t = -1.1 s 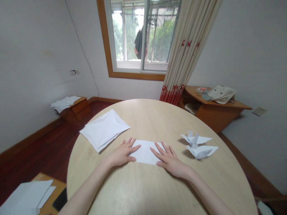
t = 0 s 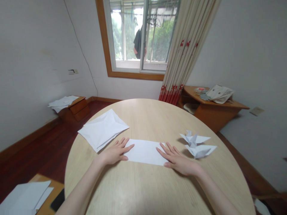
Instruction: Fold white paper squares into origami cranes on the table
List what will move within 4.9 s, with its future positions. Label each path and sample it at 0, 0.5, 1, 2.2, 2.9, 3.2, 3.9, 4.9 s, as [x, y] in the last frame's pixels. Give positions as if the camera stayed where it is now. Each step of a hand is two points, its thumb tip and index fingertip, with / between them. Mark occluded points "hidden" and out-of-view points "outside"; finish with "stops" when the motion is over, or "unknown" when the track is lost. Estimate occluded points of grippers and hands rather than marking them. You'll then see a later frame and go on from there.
white paper square: [145, 151] [146, 152] [147, 151] [150, 155] [152, 148] [151, 153] [148, 157] [147, 156]
left hand: [127, 158]/[134, 145] [133, 158]/[136, 142] [149, 161]/[146, 141] [147, 162]/[147, 143] [142, 151]/[148, 147] [142, 155]/[148, 153] [148, 162]/[144, 163] [148, 169]/[147, 151]
right hand: [164, 163]/[156, 149] [159, 155]/[155, 147] [152, 154]/[151, 140] [165, 153]/[154, 142] [173, 153]/[166, 144] [163, 149]/[156, 148] [152, 161]/[146, 152] [153, 162]/[148, 155]

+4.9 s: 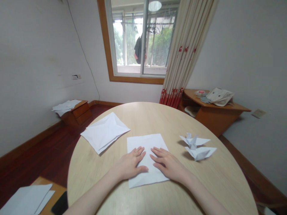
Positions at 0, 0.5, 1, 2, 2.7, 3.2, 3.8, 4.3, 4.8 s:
white paper square: [148, 158] [148, 156] [148, 155] [146, 154] [147, 148] [149, 154] [149, 154] [148, 153] [146, 154]
left hand: [148, 170]/[148, 153] [147, 193]/[149, 154] [140, 180]/[150, 170] [142, 167]/[130, 171] [138, 149]/[140, 148] [139, 148]/[142, 143] [143, 151]/[145, 139] [146, 154]/[145, 140] [145, 157]/[144, 145]
right hand: [154, 164]/[148, 157] [155, 165]/[149, 153] [154, 165]/[149, 153] [160, 169]/[151, 162] [162, 155]/[160, 156] [163, 152]/[157, 146] [161, 151]/[154, 140] [155, 153]/[152, 139] [150, 159]/[147, 145]

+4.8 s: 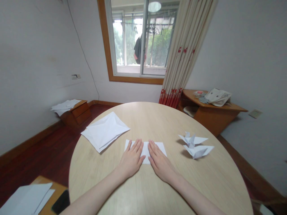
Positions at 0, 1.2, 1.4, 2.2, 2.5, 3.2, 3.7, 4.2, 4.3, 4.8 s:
left hand: [145, 155]/[144, 143] [144, 160]/[144, 147] [141, 160]/[143, 147] [135, 163]/[139, 147] [130, 163]/[136, 146] [129, 165]/[134, 142] [130, 165]/[134, 139] [132, 149]/[134, 134] [131, 145]/[134, 134] [133, 142]/[135, 134]
right hand: [150, 157]/[146, 144] [148, 160]/[145, 147] [149, 159]/[145, 147] [155, 162]/[149, 150] [159, 163]/[154, 149] [162, 162]/[157, 144] [159, 151]/[159, 139] [159, 150]/[161, 135] stops

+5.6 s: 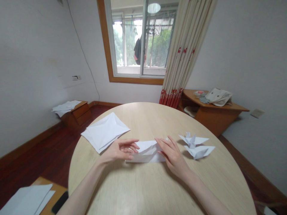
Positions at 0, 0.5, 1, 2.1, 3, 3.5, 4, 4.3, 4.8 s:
white paper square: [146, 152] [144, 157] [146, 158] [146, 160] [148, 149] [149, 151] [148, 153] stops
left hand: [133, 160]/[138, 141] [135, 146]/[141, 148] [140, 159]/[142, 154] [139, 155]/[142, 155] [140, 154]/[134, 158] [136, 148]/[133, 150] [140, 150]/[138, 139] [139, 151]/[145, 149] [146, 158]/[146, 151]
right hand: [161, 150]/[155, 138] [158, 158]/[153, 158] [159, 159]/[154, 161] [152, 171]/[149, 174] [160, 149]/[163, 157] [161, 146]/[161, 153] [160, 148]/[158, 148] [160, 148]/[158, 149] [156, 152]/[151, 149]

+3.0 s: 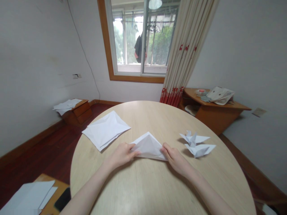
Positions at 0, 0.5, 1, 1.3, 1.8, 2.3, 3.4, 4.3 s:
white paper square: [148, 148] [150, 149] [149, 151] [149, 152] [148, 151] [145, 149] [144, 147] [137, 144]
left hand: [140, 152]/[134, 156] [137, 146]/[134, 148] [141, 148]/[138, 137] [140, 149]/[145, 147] [147, 156]/[146, 149] [143, 153]/[143, 148] [140, 154]/[142, 145] [139, 153]/[145, 146]
right hand: [161, 147]/[164, 155] [162, 144]/[161, 151] [160, 146]/[158, 146] [160, 146]/[158, 147] [157, 150]/[152, 147] [152, 155]/[146, 149] [152, 155]/[147, 149] [163, 148]/[165, 152]

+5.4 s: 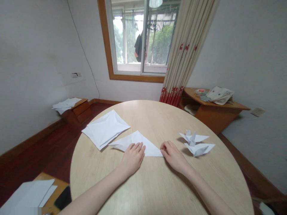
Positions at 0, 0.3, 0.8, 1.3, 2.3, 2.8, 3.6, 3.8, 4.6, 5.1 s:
white paper square: [139, 143] [138, 144] [139, 143] [141, 143] [143, 143] [146, 144] [147, 142] stops
left hand: [143, 153]/[145, 147] [144, 152]/[146, 146] [144, 153]/[146, 146] [146, 157]/[148, 148] [144, 155]/[146, 151] [138, 144]/[141, 137] [131, 138]/[130, 143] [134, 142]/[133, 146] [134, 146]/[133, 149] [132, 141]/[134, 137]
right hand: [163, 150]/[161, 151] [155, 153]/[147, 148] [151, 155]/[146, 144] [151, 153]/[151, 142] [152, 151]/[156, 141] [160, 148]/[157, 139] [146, 163]/[142, 147] [148, 160]/[144, 146] stops

